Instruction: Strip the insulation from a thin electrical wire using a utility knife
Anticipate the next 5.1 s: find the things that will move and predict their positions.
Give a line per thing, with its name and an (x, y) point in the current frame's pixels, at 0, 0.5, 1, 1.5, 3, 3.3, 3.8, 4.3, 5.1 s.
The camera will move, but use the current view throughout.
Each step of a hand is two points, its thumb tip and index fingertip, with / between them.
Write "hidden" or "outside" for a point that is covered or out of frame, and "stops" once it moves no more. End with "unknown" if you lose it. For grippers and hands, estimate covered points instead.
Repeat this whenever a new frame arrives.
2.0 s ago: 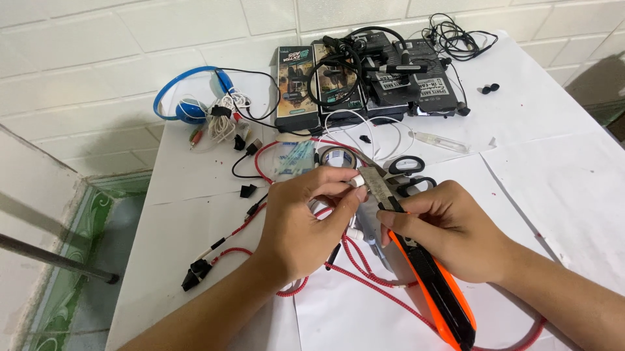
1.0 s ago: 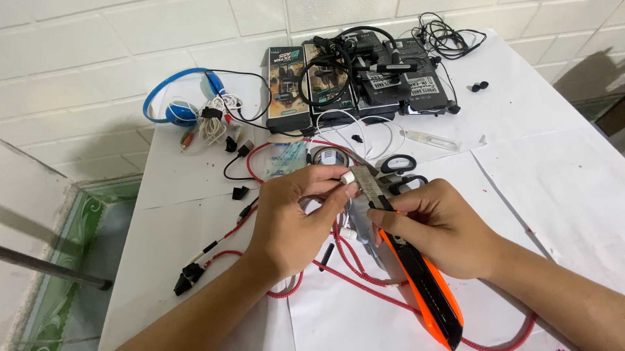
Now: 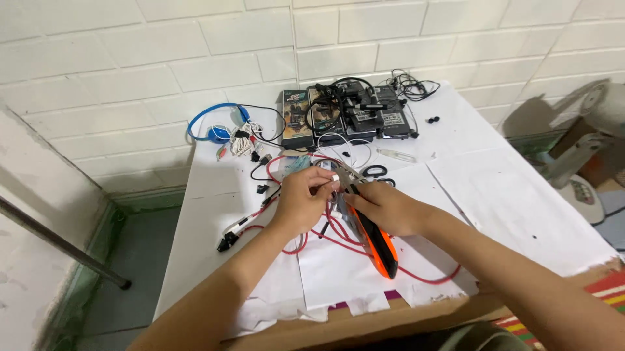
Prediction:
orange and black utility knife: (369, 226) (375, 202) (370, 242) (378, 247) (387, 249) (387, 249) (385, 247) (386, 247) (381, 244)
white earbud with thin wire: (335, 178) (342, 157) (331, 183) (333, 187) (329, 182) (330, 182) (332, 186) (334, 189) (338, 195)
left hand: (336, 182)/(337, 176) (343, 162)/(343, 154) (334, 188)/(332, 176) (339, 197)/(337, 184) (334, 191)/(332, 179) (335, 189)/(333, 180) (336, 193)/(333, 187) (338, 196)/(334, 193) (340, 203)/(339, 200)
right hand: (349, 195)/(359, 212) (354, 171)/(360, 190) (330, 228)/(333, 230) (352, 259)/(359, 254) (362, 254)/(378, 266) (360, 252)/(380, 268) (359, 249)/(381, 263) (365, 249)/(378, 255) (368, 249)/(378, 255)

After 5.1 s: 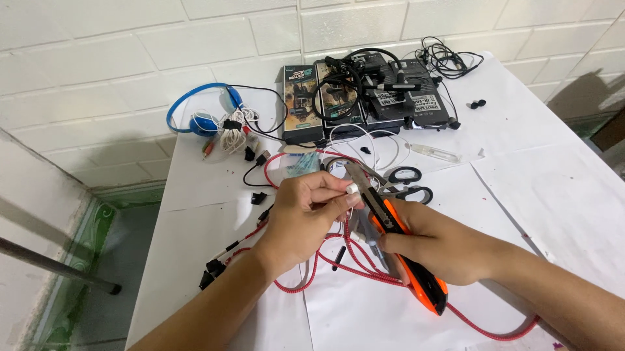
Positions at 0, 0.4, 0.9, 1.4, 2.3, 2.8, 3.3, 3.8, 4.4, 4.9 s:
orange and black utility knife: (397, 239) (396, 236) (399, 237) (400, 237) (397, 238) (395, 236) (396, 234) (396, 234) (399, 230) (418, 196)
white earbud with thin wire: (352, 189) (347, 182) (349, 182) (342, 174) (348, 184) (343, 177) (357, 184) (355, 183) (360, 181) (372, 195)
left hand: (355, 196)/(353, 194) (351, 190)/(347, 182) (355, 191)/(350, 190) (346, 181)/(343, 181) (352, 191)/(354, 201) (349, 185)/(346, 186) (362, 195)/(359, 192) (361, 194)/(360, 195) (360, 191)/(360, 194) (372, 204)/(371, 205)
right hand: (384, 244)/(394, 250) (382, 242)/(387, 245) (385, 246)/(391, 249) (384, 244)/(393, 248) (384, 244)/(393, 246) (381, 239)/(390, 244) (378, 235)/(386, 240) (377, 236)/(380, 233) (377, 232)/(374, 236) (387, 201)/(381, 198)

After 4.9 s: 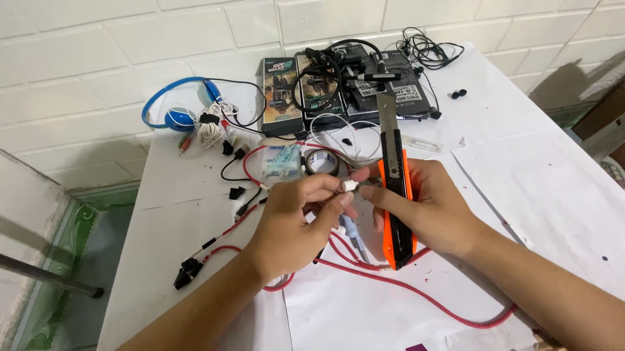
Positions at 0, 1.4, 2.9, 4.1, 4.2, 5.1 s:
orange and black utility knife: (395, 185) (396, 179) (391, 188) (396, 254) (398, 250) (397, 256)
white earbud with thin wire: (349, 186) (351, 192) (343, 174) (342, 183) (345, 183) (336, 174)
left hand: (349, 195)/(349, 196) (348, 202)/(355, 203) (345, 179)/(350, 182) (345, 193)/(350, 186) (348, 193)/(354, 190) (341, 183)/(346, 190)
right hand: (364, 191)/(359, 188) (361, 191)/(362, 194) (362, 180)/(360, 194) (356, 190)/(362, 243) (362, 182)/(363, 235) (358, 194)/(368, 247)

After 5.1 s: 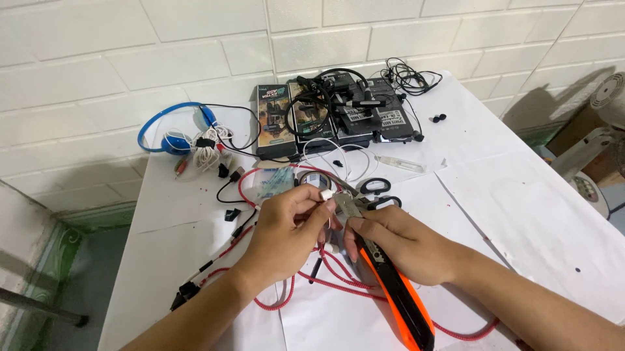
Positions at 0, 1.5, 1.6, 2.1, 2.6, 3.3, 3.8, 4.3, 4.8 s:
orange and black utility knife: (386, 273) (383, 269) (383, 269) (386, 211) (374, 208) (374, 241) stops
right hand: (348, 215)/(358, 265) (347, 215)/(356, 260) (350, 219)/(357, 252) (358, 209)/(369, 194) (354, 212)/(349, 175) (351, 224)/(375, 266) (347, 226)/(372, 268) (357, 225)/(361, 252) (349, 222)/(377, 277)

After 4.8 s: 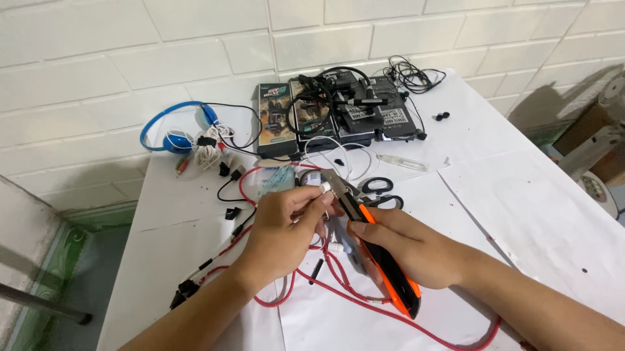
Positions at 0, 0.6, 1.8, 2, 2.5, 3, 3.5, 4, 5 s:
orange and black utility knife: (374, 244) (373, 244) (370, 242) (378, 231) (380, 210) (377, 209) (377, 209) (371, 213) (372, 259)
white earbud with thin wire: (325, 187) (320, 184) (320, 185) (322, 184) (334, 197) (342, 209) (342, 212) (339, 207) (312, 186)
left hand: (330, 195)/(339, 213) (324, 191)/(334, 210) (325, 192)/(332, 212) (325, 193)/(332, 210) (338, 208)/(340, 220) (339, 216)/(344, 232) (340, 221)/(345, 235) (341, 212)/(343, 239) (307, 184)/(320, 204)
right hand: (349, 223)/(377, 278) (349, 223)/(378, 276) (347, 219)/(364, 259) (359, 193)/(358, 230) (350, 201)/(346, 199) (350, 210)/(346, 205) (345, 209)/(346, 214) (340, 211)/(340, 218) (343, 237)/(362, 256)

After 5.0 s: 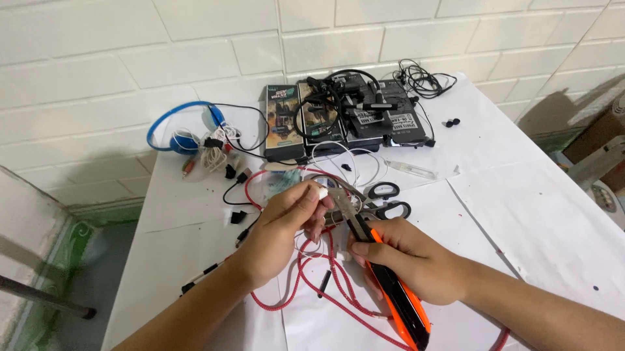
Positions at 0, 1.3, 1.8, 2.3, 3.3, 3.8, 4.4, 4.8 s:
orange and black utility knife: (381, 271) (378, 268) (381, 264) (381, 243) (380, 260) stops
left hand: (316, 191)/(329, 211) (324, 194)/(323, 220) (329, 194)/(327, 223) (315, 190)/(328, 208) (306, 189)/(309, 212) (310, 190)/(301, 214) (313, 185)/(311, 216) (313, 185)/(325, 210)
right hand: (353, 247)/(371, 267) (351, 237)/(360, 262) (353, 233)/(369, 255) (354, 222)/(364, 254) (350, 246)/(385, 293) (349, 245)/(382, 290) stops

